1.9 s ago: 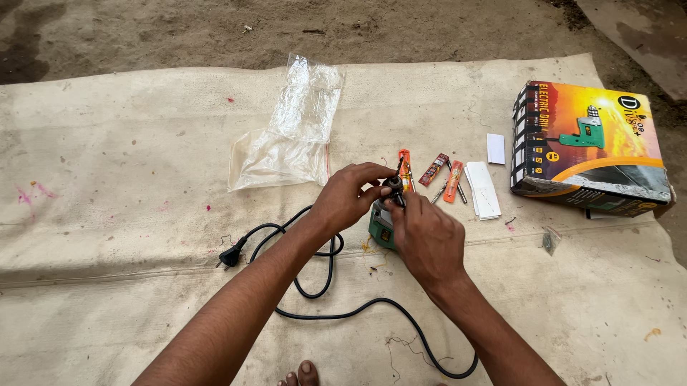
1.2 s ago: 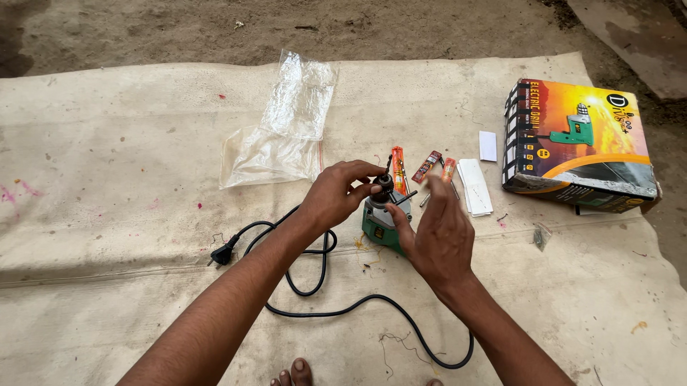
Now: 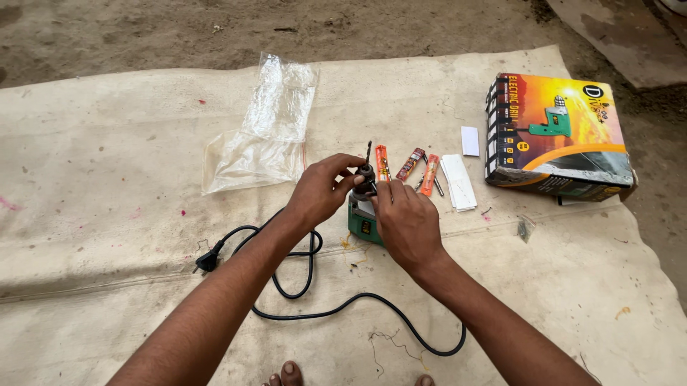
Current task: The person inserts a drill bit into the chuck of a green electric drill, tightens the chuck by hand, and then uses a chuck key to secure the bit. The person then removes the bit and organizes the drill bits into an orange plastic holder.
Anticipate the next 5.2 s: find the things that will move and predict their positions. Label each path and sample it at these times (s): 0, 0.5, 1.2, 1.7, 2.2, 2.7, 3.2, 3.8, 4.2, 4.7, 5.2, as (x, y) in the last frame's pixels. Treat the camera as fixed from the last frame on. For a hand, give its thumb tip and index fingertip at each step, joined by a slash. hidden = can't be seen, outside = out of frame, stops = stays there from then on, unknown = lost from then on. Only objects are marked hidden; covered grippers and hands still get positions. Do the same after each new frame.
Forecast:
right hand: (374, 203)/(384, 192) (367, 190)/(394, 177) (371, 178)/(357, 208) (367, 189)/(367, 210) (379, 172)/(393, 162) (364, 165)/(361, 159) (365, 169)/(363, 160) (377, 205)/(377, 190) (403, 188)/(372, 217) (370, 200)/(379, 191) (366, 160)/(359, 149)

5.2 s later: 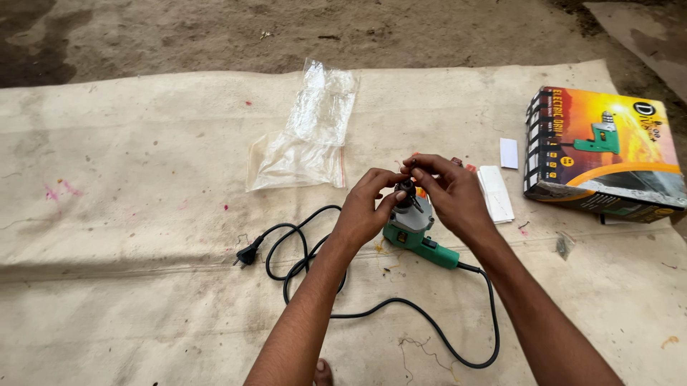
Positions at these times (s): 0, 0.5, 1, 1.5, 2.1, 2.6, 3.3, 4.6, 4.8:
green electric drill: (410, 227) (410, 227) (396, 228) stops
left hand: (403, 193)/(406, 179) (404, 197)/(405, 178) (399, 193)/(403, 175) (401, 192)/(402, 172) (397, 192)/(404, 165) (399, 193)/(405, 164) (402, 166)/(402, 162) (413, 163)/(408, 160) (409, 163)/(405, 159)
right hand: (414, 169)/(406, 158) (412, 180)/(405, 170) (418, 195)/(398, 216) (408, 220)/(427, 200) (425, 197)/(411, 204) (412, 208)/(421, 201) (415, 201)/(400, 212) (412, 203)/(399, 215) (411, 204)/(398, 217)

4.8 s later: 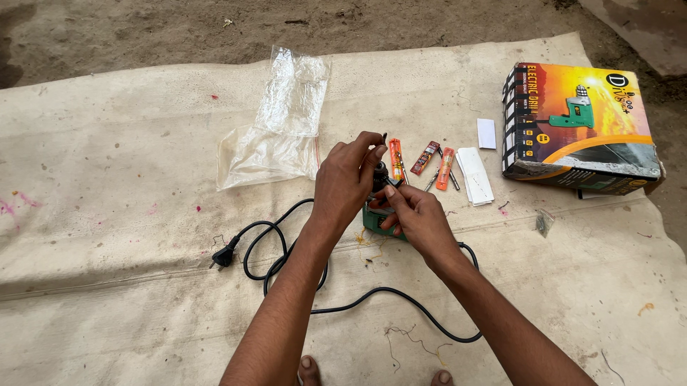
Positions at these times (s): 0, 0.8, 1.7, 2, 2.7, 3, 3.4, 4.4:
right hand: (388, 190)/(376, 204) (387, 190)/(377, 204) (380, 201)/(401, 171) (391, 189)/(392, 203) (388, 191)/(386, 204) (386, 198)/(415, 188) (386, 192)/(396, 195) (392, 192)/(391, 211)

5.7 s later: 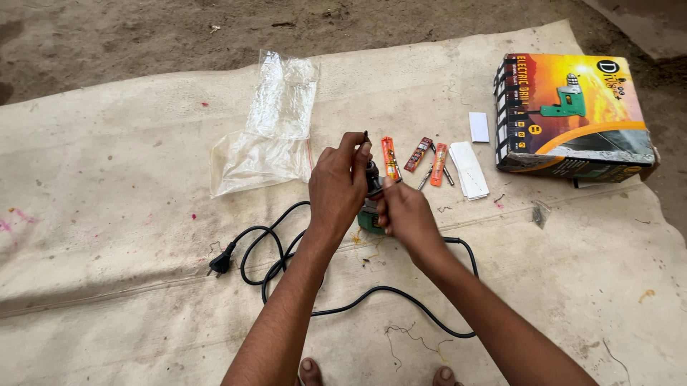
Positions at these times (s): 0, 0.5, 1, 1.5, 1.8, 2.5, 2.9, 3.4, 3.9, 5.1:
dark twist drill bit: (366, 139) (367, 140) (368, 142) (368, 143) (365, 143) (368, 144) (368, 144) (370, 144) (368, 156) (369, 160)
left hand: (367, 145)/(364, 141) (369, 145)/(365, 143) (369, 148)/(366, 144) (369, 148)/(365, 145) (366, 148)/(363, 145) (370, 149)/(366, 144) (371, 149)/(365, 147) (375, 159)/(365, 150) (366, 177)/(370, 166) (366, 180)/(374, 172)
right hand: (387, 180)/(380, 206) (380, 201)/(405, 180) (390, 180)/(365, 203) (386, 185)/(371, 211) (387, 191)/(403, 187) (374, 203)/(411, 165) (372, 196)/(389, 196) (394, 173)/(375, 203) (395, 178)/(373, 209) (379, 200)/(383, 208)

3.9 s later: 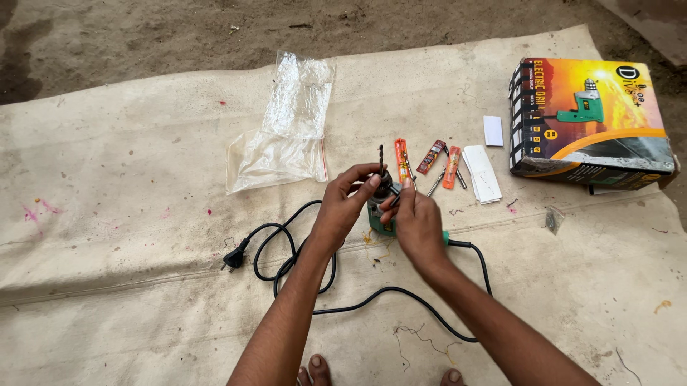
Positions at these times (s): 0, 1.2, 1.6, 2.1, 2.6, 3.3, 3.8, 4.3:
green electric drill: (381, 217) (380, 220) (389, 220) (393, 219) (396, 224) (393, 221) (391, 225) (388, 228)
black metal chuck key: (396, 194) (393, 196) (405, 192) (427, 196) (417, 185) (407, 189) (403, 187) (400, 190)
left hand: (378, 180)/(382, 169) (379, 183)/(386, 175) (387, 182)/(391, 177) (383, 185)/(383, 177) (395, 191)/(392, 175) (388, 189)/(391, 167) stops
right hand: (407, 181)/(384, 212) (390, 203)/(394, 211) (406, 191)/(394, 209) (432, 186)/(416, 200) (419, 190)/(409, 197) (408, 192)/(406, 202) (403, 187)/(402, 203) (403, 186)/(394, 209)

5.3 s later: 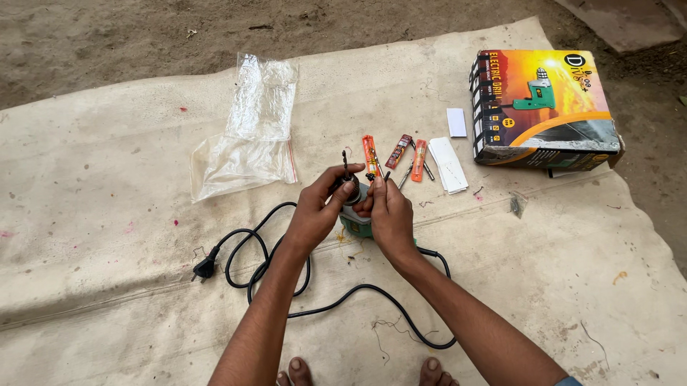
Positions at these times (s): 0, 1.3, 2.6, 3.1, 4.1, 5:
black metal chuck key: (378, 178) (365, 183) stops
left hand: (354, 187)/(359, 170) (349, 189)/(353, 171) (349, 196)/(348, 167) (348, 192)/(344, 166) (349, 189)/(349, 161) (347, 191)/(343, 169)
right hand: (378, 179)/(368, 199) (365, 185)/(363, 205) (376, 165)/(359, 200) (369, 160)/(366, 201) (367, 174)/(360, 196) (373, 178)/(365, 201)

